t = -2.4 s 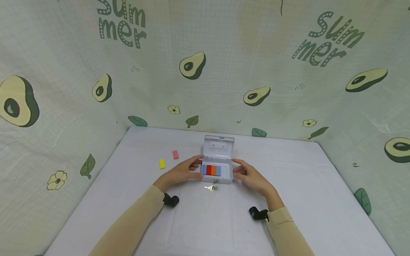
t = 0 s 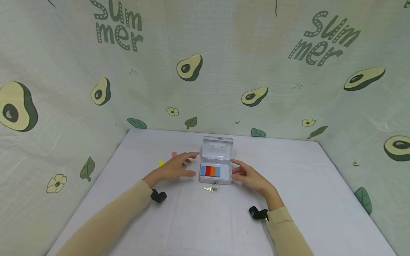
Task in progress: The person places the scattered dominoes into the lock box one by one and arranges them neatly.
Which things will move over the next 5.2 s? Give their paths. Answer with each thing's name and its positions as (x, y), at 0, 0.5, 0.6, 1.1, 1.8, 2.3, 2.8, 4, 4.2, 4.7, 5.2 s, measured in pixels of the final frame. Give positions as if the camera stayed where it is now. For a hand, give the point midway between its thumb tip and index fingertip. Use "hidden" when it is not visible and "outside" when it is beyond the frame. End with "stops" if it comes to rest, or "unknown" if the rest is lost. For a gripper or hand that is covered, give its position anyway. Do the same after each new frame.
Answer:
pink domino: (174, 154) (174, 154) (174, 154) (174, 154) (175, 156) (175, 156) (175, 155) (182, 155) (185, 155) (197, 158) (206, 161)
left hand: (198, 165) (183, 155) (180, 154) (174, 156) (175, 157) (176, 157) (175, 158) (183, 156) (186, 156) (198, 160) (208, 164)

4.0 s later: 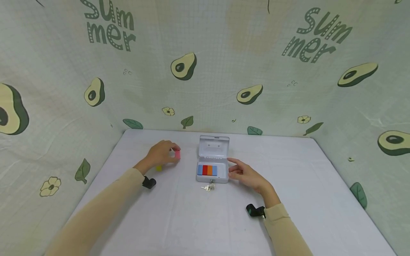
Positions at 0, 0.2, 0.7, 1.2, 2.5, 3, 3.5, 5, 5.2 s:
pink domino: (177, 154) (181, 154) (193, 158) (202, 160) (218, 168) stops
left hand: (179, 156) (183, 156) (194, 160) (204, 163) (220, 171) stops

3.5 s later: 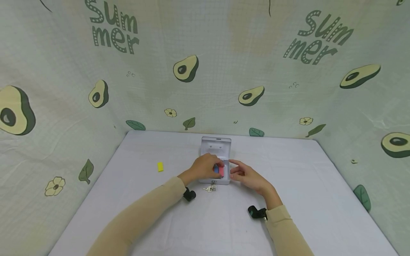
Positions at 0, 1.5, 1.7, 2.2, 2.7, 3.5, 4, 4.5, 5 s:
left hand: (224, 174) (223, 175) (223, 175) (223, 174) (221, 172) (214, 170) (203, 165) (187, 163) (171, 164)

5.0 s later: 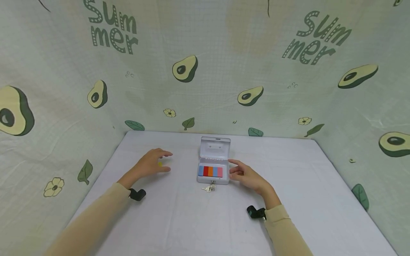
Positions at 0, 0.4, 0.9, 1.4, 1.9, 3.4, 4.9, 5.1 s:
yellow domino: (160, 164) (160, 164) (160, 167) (160, 166) (161, 167) (188, 162) (220, 168) (221, 169)
left hand: (170, 164) (163, 167) (160, 169) (160, 169) (160, 169) (190, 165) (223, 171) (225, 172)

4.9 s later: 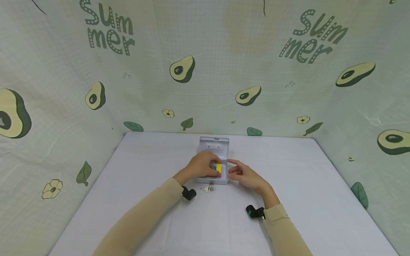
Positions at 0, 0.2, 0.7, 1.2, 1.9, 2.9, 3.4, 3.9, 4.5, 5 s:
left hand: (222, 171) (224, 172) (226, 173) (226, 174) (227, 174) (227, 174) (227, 174) (226, 174) (221, 172) (212, 168)

